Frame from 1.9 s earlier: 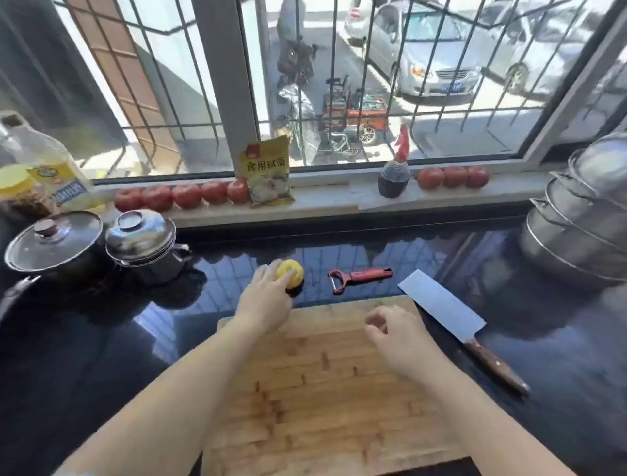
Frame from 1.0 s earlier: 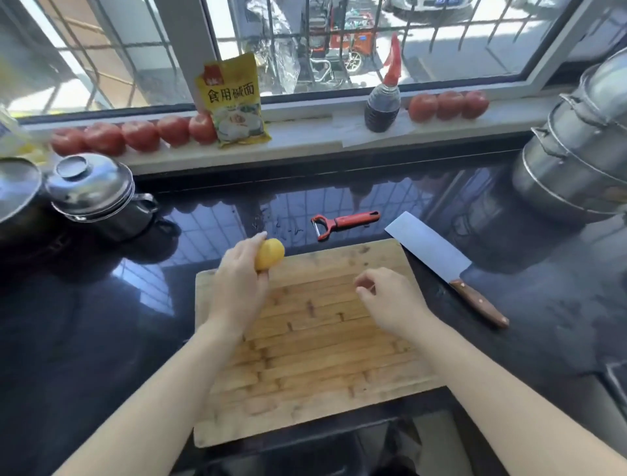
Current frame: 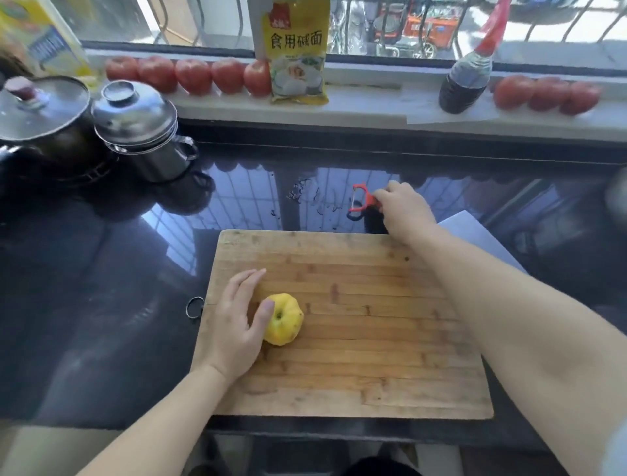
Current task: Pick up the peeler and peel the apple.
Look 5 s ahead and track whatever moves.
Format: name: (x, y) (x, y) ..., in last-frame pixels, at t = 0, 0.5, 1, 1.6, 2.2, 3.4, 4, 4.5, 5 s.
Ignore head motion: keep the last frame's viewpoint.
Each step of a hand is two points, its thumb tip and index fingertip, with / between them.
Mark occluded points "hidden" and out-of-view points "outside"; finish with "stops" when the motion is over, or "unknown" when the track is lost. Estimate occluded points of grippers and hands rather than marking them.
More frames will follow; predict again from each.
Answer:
yellow apple: (280, 319) (279, 318) (281, 320) (302, 278) (297, 274) (300, 283) stops
red peeler: (382, 199) (371, 284) (372, 279) (361, 278) (348, 276) (375, 268) (361, 275) (356, 279) (354, 281)
left hand: (268, 295)/(263, 269) (262, 295)/(265, 276) (285, 344)/(290, 308) (306, 300)/(305, 259) (306, 295)/(302, 253) (308, 308)/(305, 260) (303, 302)/(290, 260) (308, 309)/(298, 260) (304, 314)/(302, 258)
right hand: (392, 207)/(382, 201) (364, 285)/(351, 266) (352, 269)/(357, 275) (345, 259)/(353, 283) (324, 266)/(333, 281) (349, 253)/(356, 274) (343, 260)/(350, 285) (335, 264)/(343, 284) (332, 271)/(341, 286)

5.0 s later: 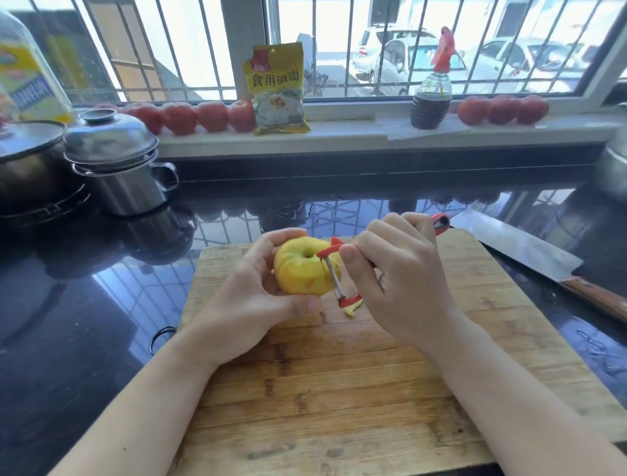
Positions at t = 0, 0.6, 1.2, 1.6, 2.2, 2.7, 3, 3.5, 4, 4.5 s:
yellow apple: (305, 267) (312, 274) (300, 273) (302, 279) (300, 279) (301, 272) (303, 268) (308, 272) stops
red peeler: (380, 253) (399, 245) (382, 251) (363, 259) (363, 261) (404, 249) (374, 253) (373, 262) (411, 272) (376, 247)
left hand: (322, 307)/(308, 235) (322, 314)/(320, 242) (285, 292)/(314, 235) (298, 288)/(320, 247) (297, 290)/(316, 248) (292, 267)/(307, 243) (290, 239)/(315, 240) (304, 256)/(314, 245) (304, 259)/(305, 235) (322, 280)/(311, 234)
right hand: (352, 234)/(364, 264) (367, 225)/(381, 256) (354, 230)/(367, 264) (326, 244)/(341, 267) (327, 243)/(341, 268) (370, 225)/(385, 259) (341, 232)/(351, 260) (336, 234)/(345, 264) (370, 242)/(378, 273) (326, 258)/(340, 244)

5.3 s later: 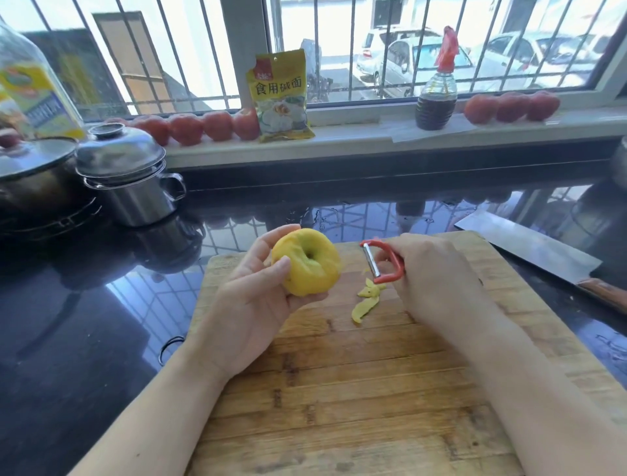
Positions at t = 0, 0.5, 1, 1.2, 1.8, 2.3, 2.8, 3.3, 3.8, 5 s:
yellow apple: (306, 262) (308, 268) (310, 264) (304, 262) (313, 274) (313, 277) (306, 282) (304, 274) (311, 278) (312, 278)
red peeler: (404, 265) (370, 277) (379, 273) (398, 267) (393, 269) (385, 276) (418, 269) (389, 265) (382, 273) (393, 252)
left hand: (295, 262)/(306, 230) (296, 254)/(310, 234) (297, 256)/(307, 230) (281, 243)/(302, 227) (309, 258)/(315, 241) (299, 250)/(317, 248) (289, 240)/(307, 250) (292, 248)/(312, 245) (301, 254)/(316, 246) (296, 248)/(335, 260)
right hand: (382, 263)/(376, 268) (333, 264)/(352, 280) (344, 268)/(352, 280) (367, 269)/(387, 274) (377, 272)/(359, 262) (378, 269)/(357, 259) (411, 273)/(389, 263) (381, 271)/(363, 250) (369, 274)/(352, 262) (379, 246)/(367, 238)

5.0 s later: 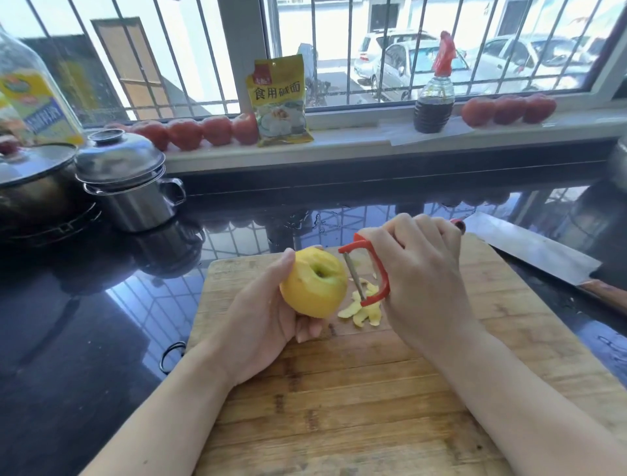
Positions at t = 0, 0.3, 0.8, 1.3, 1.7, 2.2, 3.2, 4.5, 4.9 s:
yellow apple: (313, 282) (312, 289) (310, 292) (315, 295) (305, 290) (310, 290) (313, 280) (323, 284) (319, 283)
red peeler: (394, 255) (377, 263) (371, 269) (398, 258) (417, 263) (371, 286) (393, 261) (416, 271) (368, 290)
left hand: (297, 252)/(336, 264) (292, 242)/(343, 278) (295, 242)/(344, 271) (302, 249)/(337, 279) (289, 243)/(330, 277) (293, 244)/(330, 267) (293, 249)/(328, 263) (307, 259)/(333, 260) (307, 256)/(331, 252)
right hand: (380, 249)/(368, 241) (354, 264)/(341, 251) (351, 276)/(337, 257) (399, 263)/(370, 254) (406, 268)/(388, 261) (334, 272)/(346, 290) (378, 251)/(368, 249) (400, 280)/(383, 258) (331, 270)/(335, 277)

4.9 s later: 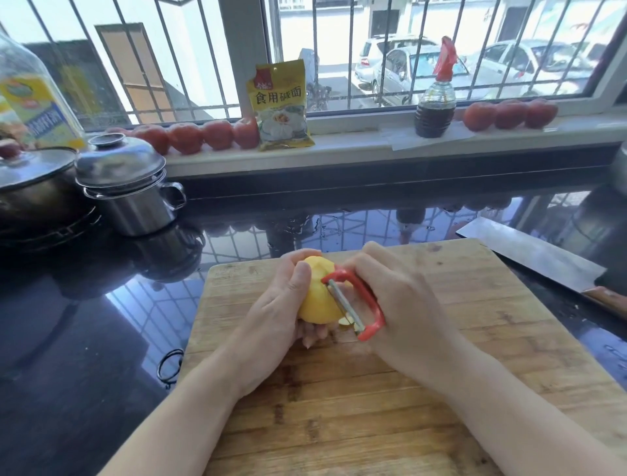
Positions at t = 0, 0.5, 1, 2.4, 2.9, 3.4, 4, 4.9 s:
yellow apple: (319, 290) (305, 285) (310, 289) (313, 298) (315, 315) (311, 308) (315, 310) (318, 312)
red peeler: (369, 297) (415, 264) (403, 268) (390, 287) (435, 261) (410, 273) (432, 255) (433, 251)
left hand: (307, 263)/(332, 258) (288, 262)/(315, 255) (309, 279)/(324, 263) (300, 278)/(318, 280) (306, 292)/(331, 287) (299, 287)/(313, 298) (303, 287)/(317, 295) (305, 285)/(325, 293)
right hand: (332, 277)/(335, 284) (384, 257)/(388, 264) (386, 267)/(372, 258) (378, 281)/(358, 276) (440, 259)/(408, 257) (409, 280)/(390, 279) (429, 252)/(411, 260) (438, 258)/(414, 256)

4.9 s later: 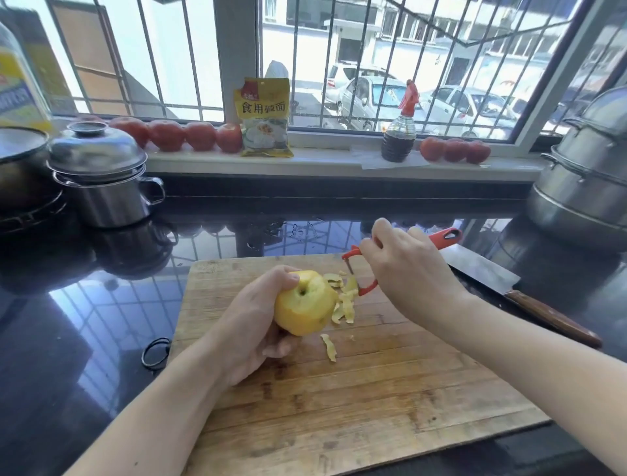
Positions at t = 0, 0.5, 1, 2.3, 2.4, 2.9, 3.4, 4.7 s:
yellow apple: (305, 302) (301, 294) (300, 290) (299, 298) (297, 298) (296, 296) (298, 297) (305, 299)
red peeler: (399, 255) (418, 270) (427, 268) (385, 258) (394, 259) (403, 263) (363, 273) (384, 262)
left hand: (295, 278)/(311, 286) (300, 278)/(319, 285) (303, 278)/(313, 272) (300, 286)/(309, 282) (300, 285)/(309, 283) (296, 278)/(312, 293) (295, 281)/(313, 295) (297, 283)/(306, 290)
right hand: (402, 261)/(383, 259) (412, 277)/(391, 273) (417, 277)/(394, 260) (385, 248)/(366, 253) (394, 258)/(377, 258) (405, 270)/(384, 263) (359, 260)/(346, 273) (389, 261)/(369, 269)

